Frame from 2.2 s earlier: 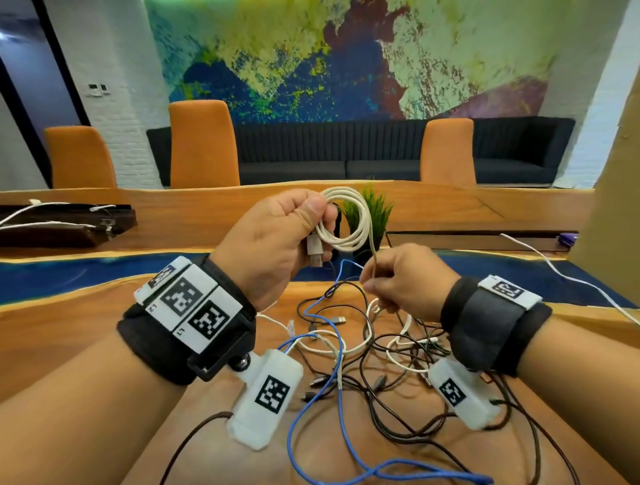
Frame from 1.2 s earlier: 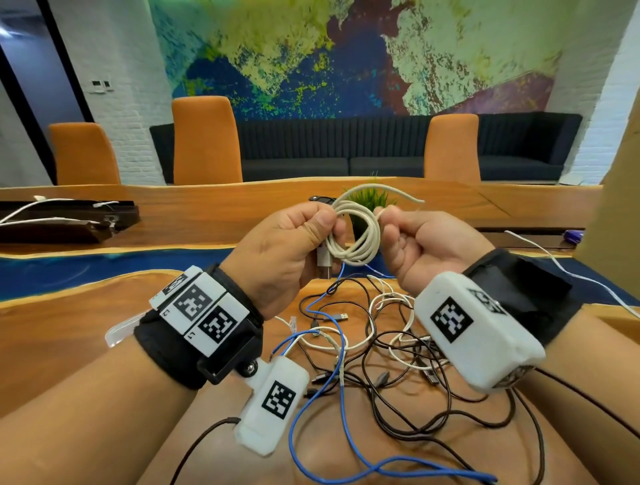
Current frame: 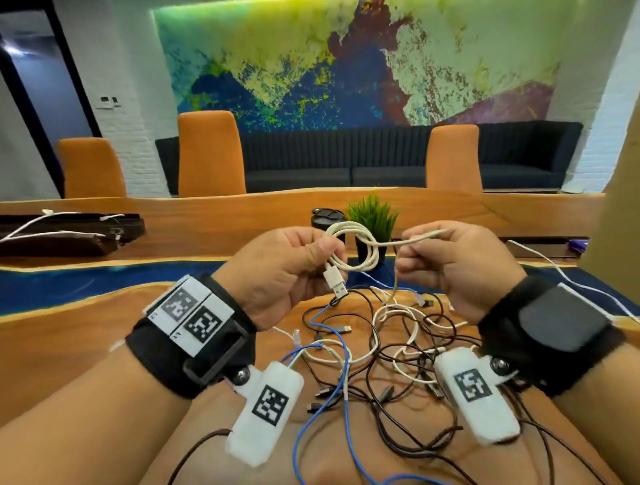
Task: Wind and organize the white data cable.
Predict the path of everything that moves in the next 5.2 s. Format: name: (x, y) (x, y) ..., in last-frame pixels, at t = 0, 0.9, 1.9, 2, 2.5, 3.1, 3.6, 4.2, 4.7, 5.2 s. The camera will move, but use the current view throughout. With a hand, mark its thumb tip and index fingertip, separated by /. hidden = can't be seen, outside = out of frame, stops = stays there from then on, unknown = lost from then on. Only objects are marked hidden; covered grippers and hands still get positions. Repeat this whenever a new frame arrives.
white USB data cable: (351, 247) (342, 252) (330, 224) (351, 231) (365, 255) (359, 240) (353, 271) (369, 301) (344, 281) (363, 281)
left hand: (336, 243)/(344, 255) (321, 243)/(332, 258) (310, 220)/(325, 232) (337, 231)/(350, 244) (349, 235)/(358, 260) (349, 237)/(354, 259) (351, 255)/(354, 269) (368, 277)/(339, 285) (350, 265)/(337, 263) (358, 276)/(366, 233)
right hand: (409, 245)/(401, 241) (390, 251)/(380, 247) (349, 355)/(347, 360) (362, 330)/(359, 335) (388, 235)/(382, 244) (354, 268)/(360, 261) (348, 274)/(350, 284) (354, 244)/(372, 274) (360, 242)/(383, 266) (357, 268)/(360, 270)

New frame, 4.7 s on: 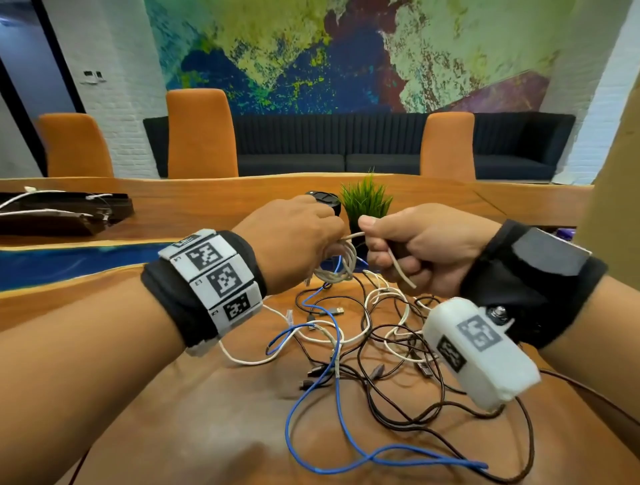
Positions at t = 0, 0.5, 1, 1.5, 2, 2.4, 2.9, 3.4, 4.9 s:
white USB data cable: (338, 260) (357, 259) (352, 248) (363, 239) (365, 245) (358, 230) (362, 260) (360, 263) (494, 262)
left hand: (345, 244)/(331, 242) (352, 255)/(362, 212) (343, 233)/(336, 239) (358, 244)/(365, 230) (368, 239)/(371, 243) (368, 231)/(363, 229) (367, 243)/(361, 243) (359, 238)/(374, 232) (378, 282)/(371, 283)
right hand: (355, 220)/(377, 244) (351, 247)/(355, 249) (380, 215)/(378, 218) (365, 247)/(370, 234) (368, 245)/(378, 216) (362, 246)/(362, 237) (366, 213)/(376, 238) (381, 240)/(372, 258) (506, 268)/(514, 267)

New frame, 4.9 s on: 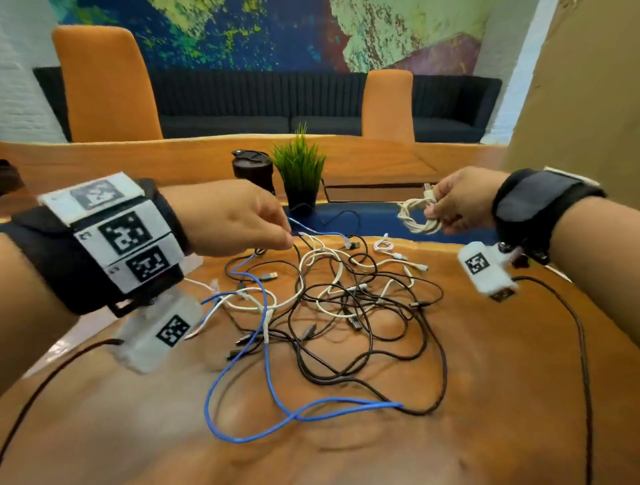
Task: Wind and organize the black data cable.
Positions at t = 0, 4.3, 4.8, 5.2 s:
white USB data cable: (419, 214) (436, 265) stops
black USB data cable: hidden (223, 36) (219, 77) (246, 78)
left hand: (297, 239)/(292, 241) (160, 31)/(176, 39) (233, 61)/(267, 66) (208, 98)/(223, 117)
right hand: (429, 219)/(436, 217) outside (239, 103)/(238, 106) (285, 78)/(289, 105)

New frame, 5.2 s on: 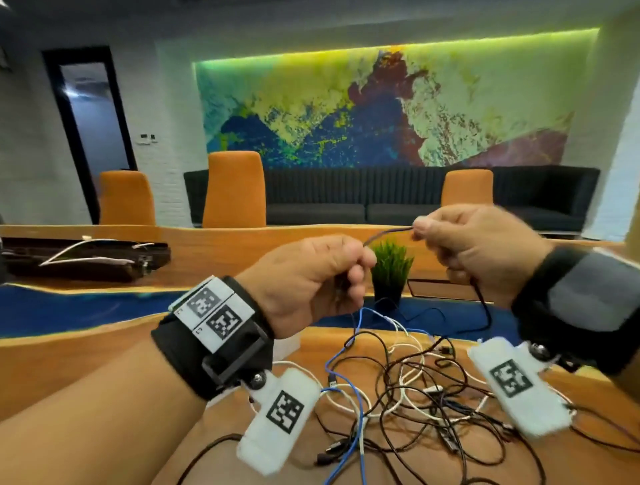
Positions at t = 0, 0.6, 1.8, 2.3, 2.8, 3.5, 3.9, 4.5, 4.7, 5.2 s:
black USB data cable: (385, 233) (381, 258) (383, 289) (368, 292) (379, 292) (373, 285) (356, 268) (351, 284) (372, 288) (385, 279)
left hand: (362, 250)/(372, 263) (380, 246)/(413, 256) (382, 287)/(382, 308) (366, 269)/(381, 285) (376, 286)/(386, 306) (377, 283)/(375, 274) (345, 259)/(350, 255) (337, 278)/(340, 276) (356, 284)/(360, 281) (368, 274)/(374, 271)
right hand: (410, 228)/(410, 245) (397, 262)/(389, 272) (382, 316)/(401, 328) (404, 279)/(397, 290) (400, 265)/(398, 281) (385, 260)/(377, 267) (390, 285)/(372, 281) (413, 262)/(403, 269) (419, 257)/(407, 263) (405, 271)/(380, 270)

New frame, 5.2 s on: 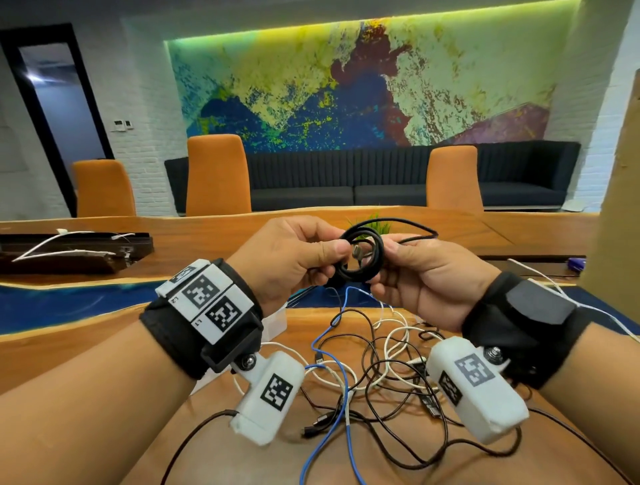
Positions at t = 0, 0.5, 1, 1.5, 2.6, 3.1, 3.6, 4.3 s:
black USB data cable: (361, 253) (355, 241) (354, 231) (401, 265) (363, 266) (394, 266) (397, 270) (390, 276)
left hand: (344, 248)/(349, 245) (335, 238)/(340, 234) (335, 230)/(338, 229) (383, 261)/(384, 259) (395, 260)/(401, 268) (389, 264)/(385, 258) (403, 277)/(401, 264) (381, 269)/(377, 266)
right hand: (380, 243)/(355, 244) (373, 279)/(359, 260) (432, 250)/(430, 254) (411, 267)/(398, 262) (410, 263)/(409, 262) (423, 273)/(418, 270) (412, 279)/(420, 286) (419, 266)/(416, 266)

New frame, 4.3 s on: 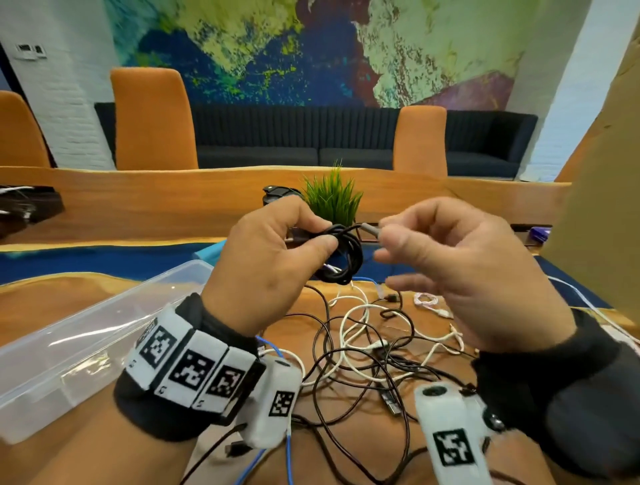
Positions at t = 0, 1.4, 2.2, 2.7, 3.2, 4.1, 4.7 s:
black USB data cable: (338, 253) (403, 295) (474, 384) (445, 382) stops
thin black data cable: hidden hidden (349, 342) (355, 311) (354, 228) (330, 276) (326, 261)
left hand: (335, 237)/(330, 233) (366, 260)/(365, 245) (266, 187)/(272, 179) (265, 197)/(271, 194) (246, 183)/(256, 180) (255, 193)/(266, 193) (266, 198)/(280, 195)
right hand: (390, 234)/(384, 234) (383, 248)/(364, 260) (474, 341)/(480, 346) (384, 293)/(407, 293) (397, 177)/(404, 184) (377, 238)/(368, 243) (387, 191)/(393, 194)

